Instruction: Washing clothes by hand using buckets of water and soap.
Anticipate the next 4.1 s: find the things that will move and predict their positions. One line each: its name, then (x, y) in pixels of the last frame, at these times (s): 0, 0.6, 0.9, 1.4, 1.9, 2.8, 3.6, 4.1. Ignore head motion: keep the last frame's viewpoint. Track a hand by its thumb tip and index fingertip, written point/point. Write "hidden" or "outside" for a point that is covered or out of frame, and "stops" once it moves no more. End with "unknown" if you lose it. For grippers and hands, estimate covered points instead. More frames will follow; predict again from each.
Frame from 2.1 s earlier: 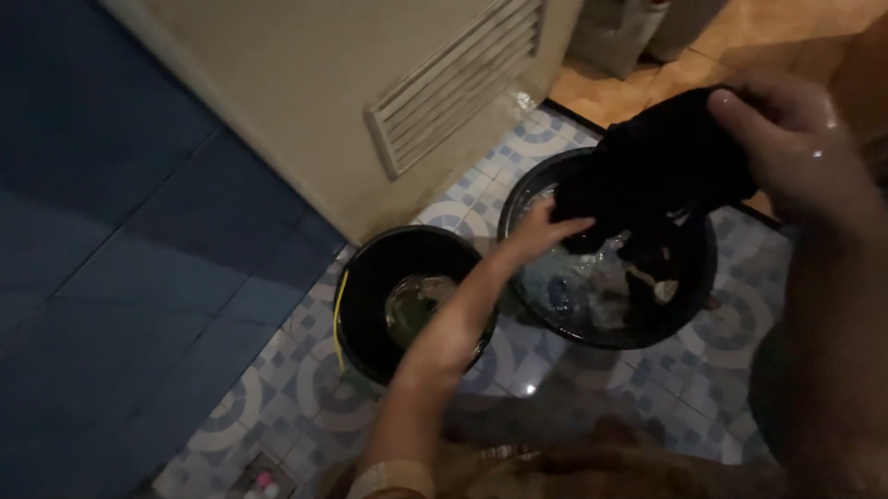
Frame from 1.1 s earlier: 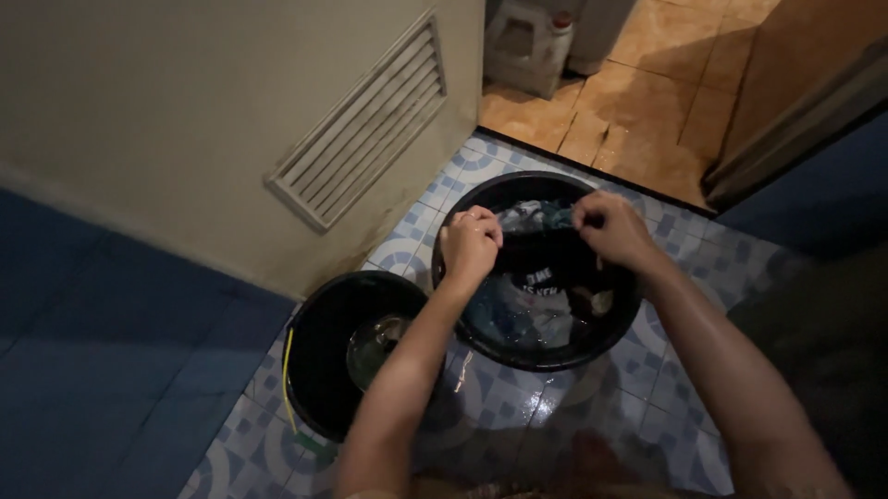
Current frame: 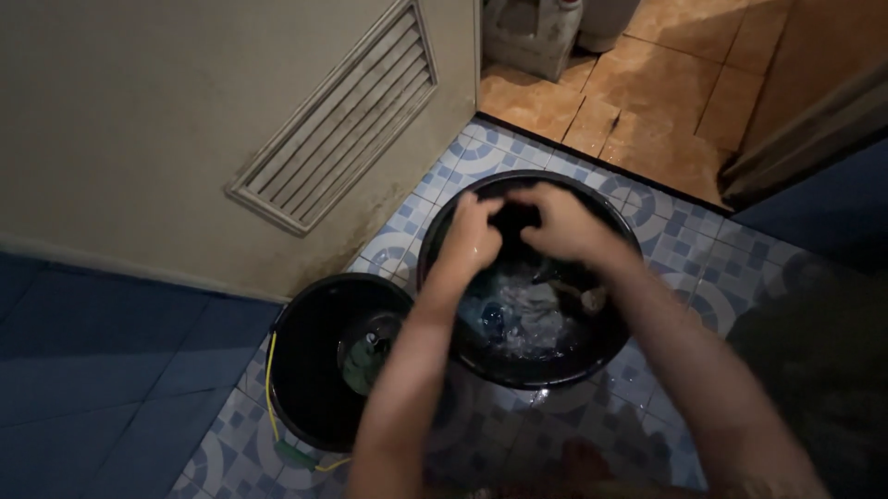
black garment: (512, 229) (522, 179) (526, 234) (523, 250) (525, 259) (399, 306) (347, 376) hidden
left hand: (488, 228)/(501, 204) (532, 226)/(499, 186) (511, 217)/(511, 185) (504, 212)/(521, 214) (516, 223)/(527, 233) (390, 248)/(402, 263) (344, 357)/(332, 345) (379, 355)/(362, 324)
right hand: (526, 234)/(510, 198) (546, 160)/(536, 138) (570, 214)/(561, 210) (501, 252)/(513, 239) (513, 247)/(520, 258) (426, 263)/(403, 289) (357, 375)/(349, 357) (366, 369)/(364, 361)

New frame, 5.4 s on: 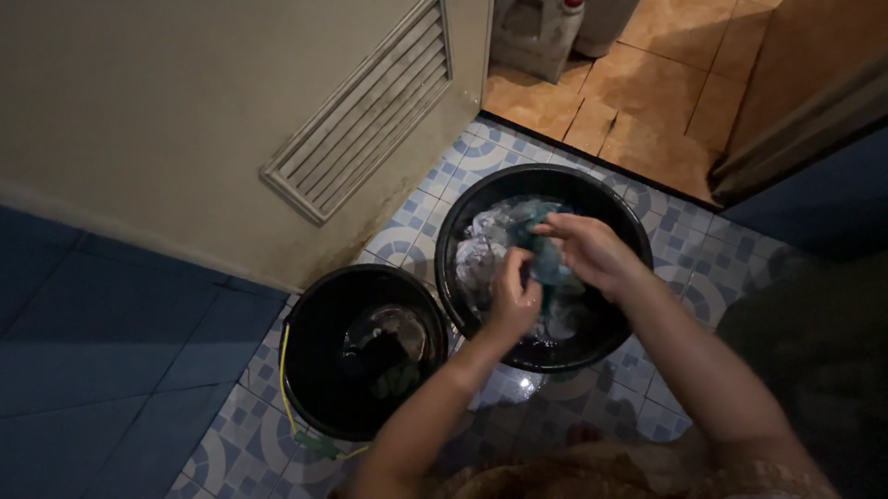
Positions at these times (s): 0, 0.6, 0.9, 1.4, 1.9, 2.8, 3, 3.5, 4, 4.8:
small teal garment: (541, 252) (549, 237) (555, 176) (539, 188) (554, 175) (591, 142) (619, 105) (558, 168) (512, 217) (534, 224)
left hand: (534, 274)/(532, 255) (527, 241)/(529, 238) (511, 217)/(525, 160) (511, 221)/(541, 136) (517, 283)/(508, 242) (547, 121)/(592, 50) (664, 94)/outside (579, 144)/(572, 108) (452, 219)/(478, 234) (528, 241)/(558, 230)
right hand: (558, 213)/(547, 222) (574, 205)/(573, 193) (637, 112)/(620, 135) (596, 193)/(587, 122) (517, 274)/(514, 235) (658, 106)/(637, 62) (656, 54)/outside (522, 244)/(554, 192) (549, 190)/(538, 168) (537, 184)/(527, 187)

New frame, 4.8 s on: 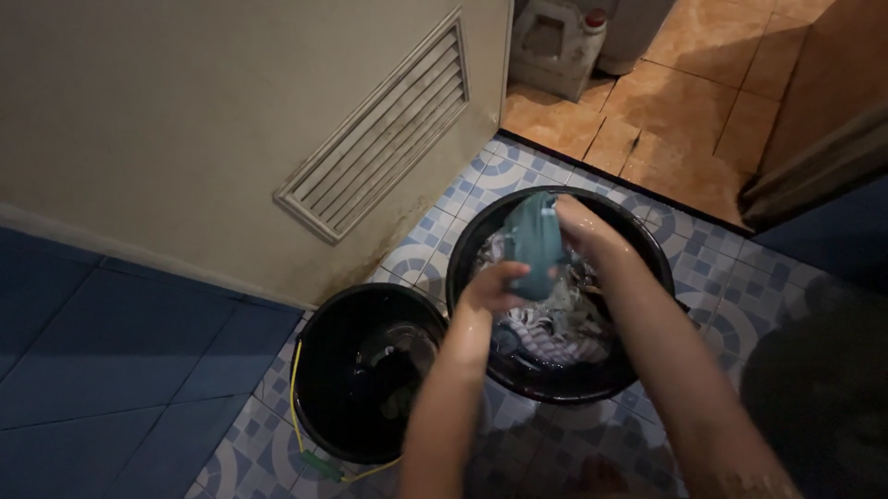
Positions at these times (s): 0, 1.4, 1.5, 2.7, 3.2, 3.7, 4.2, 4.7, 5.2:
small teal garment: (536, 244) (535, 245) (525, 247) (371, 350) (363, 352) (397, 346) (365, 352) stops
larger teal garment: hidden hidden hidden (530, 233) (530, 233) (529, 241) (528, 250) (614, 162) (533, 315)
left hand: (521, 265)/(554, 254) (556, 269)/(547, 263) (546, 271)/(532, 262) (370, 373)/(347, 342) (401, 395)/(384, 349) (392, 338)/(375, 316) (447, 319)/(446, 294) (542, 255)/(527, 225) (516, 331)/(516, 327)
right hand: (535, 207)/(525, 208) (513, 223)/(522, 226) (501, 224)/(509, 225) (351, 339)/(348, 334) (381, 376)/(369, 346) (512, 234)/(519, 225) (533, 221)/(538, 214) (628, 99)/(640, 85) (558, 285)/(565, 269)

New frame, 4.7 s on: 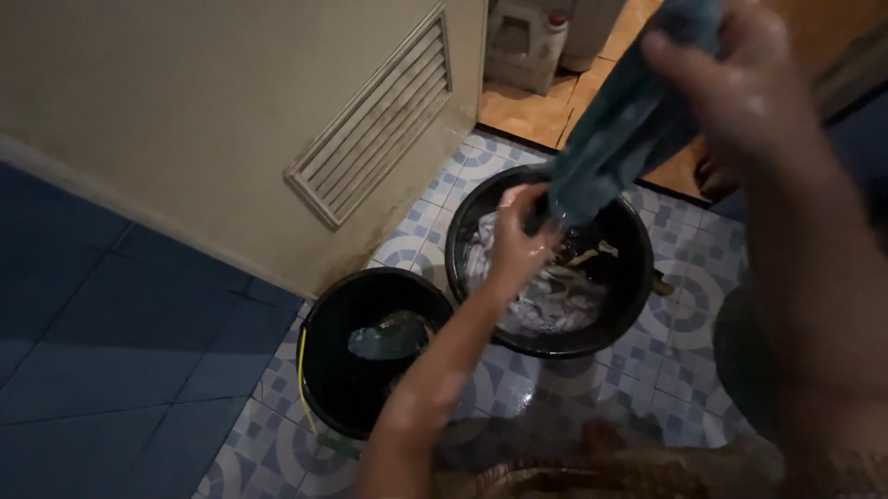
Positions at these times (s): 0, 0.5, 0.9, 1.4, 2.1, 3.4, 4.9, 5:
larger teal garment: (631, 118) (542, 289) (554, 299) (570, 235) (533, 286) (499, 227) (509, 230) (515, 245)
left hand: (562, 216)/(546, 190) (526, 307)/(525, 305) (521, 277)/(502, 265) (530, 229)/(516, 187) (522, 281)/(503, 286) (503, 249)/(492, 230) (513, 268)/(498, 238) (516, 265)/(502, 244)
right hand: (654, 49)/(660, 40) (565, 258)/(570, 242) (527, 266)/(521, 250) (588, 187)/(585, 176) (570, 309)/(549, 290) (514, 248)/(524, 222) (525, 242)/(521, 224) (519, 253)/(515, 235)

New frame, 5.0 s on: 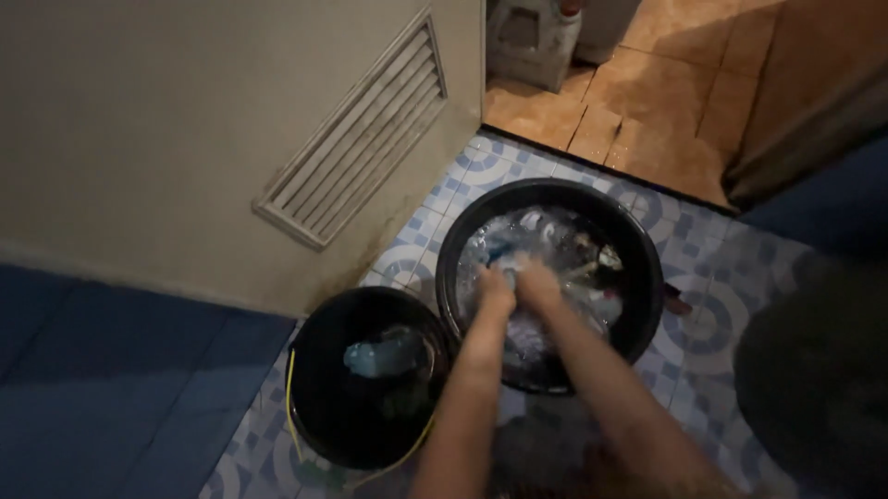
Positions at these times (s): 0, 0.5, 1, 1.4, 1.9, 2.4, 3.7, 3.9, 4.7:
larger teal garment: (506, 263) (507, 240) (539, 132) (510, 211) (505, 222) (537, 254) (516, 231) (467, 243) (397, 368)
left hand: (509, 283)/(495, 259) (515, 255)/(500, 219) (548, 110)/(532, 74) (429, 243)/(420, 242) (517, 253)/(516, 226) (549, 282)/(567, 277) (539, 263)/(527, 255) (475, 278)/(463, 246) (405, 400)/(386, 361)
right hand: (509, 274)/(505, 254) (512, 239)/(501, 223) (492, 231)/(507, 180) (557, 173)/(528, 171) (518, 178)/(515, 160) (568, 216)/(505, 202) (502, 213)/(516, 208) (512, 232)/(517, 194) (534, 286)/(533, 277)

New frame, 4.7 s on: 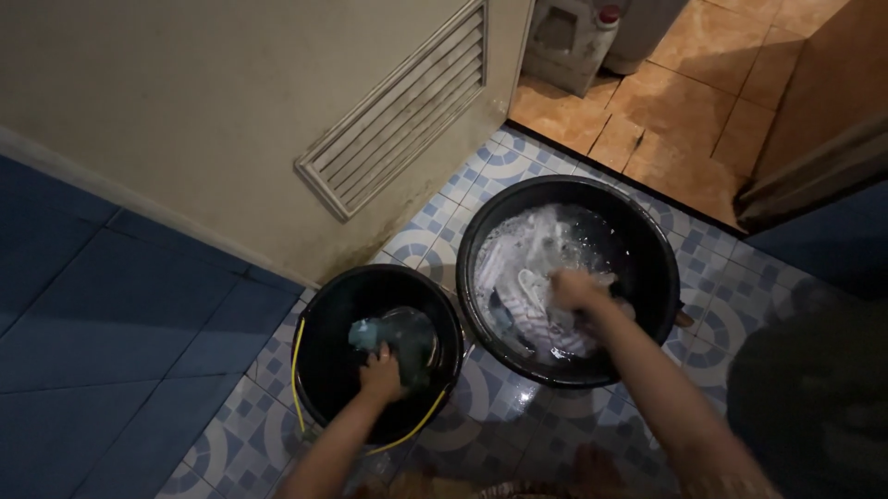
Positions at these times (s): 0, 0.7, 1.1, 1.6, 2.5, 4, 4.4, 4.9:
white printed garment with black trim: (555, 284) (558, 233) (616, 198) (586, 235) (521, 271) (573, 249) (570, 222) (528, 253)
left hand: (410, 388)/(394, 347) (440, 335)/(420, 319) (545, 264)/(533, 233) (494, 244)/(501, 244) (512, 264)/(504, 243) (514, 248)/(528, 244) (518, 241)/(530, 221) (528, 281)/(513, 268)
right hand: (554, 290)/(554, 282) (591, 200)/(582, 187) (668, 119)/(652, 96) (661, 173)/(656, 147) (526, 286)/(524, 277) (638, 215)/(643, 217) (624, 209)/(618, 195) (532, 285)/(539, 256)

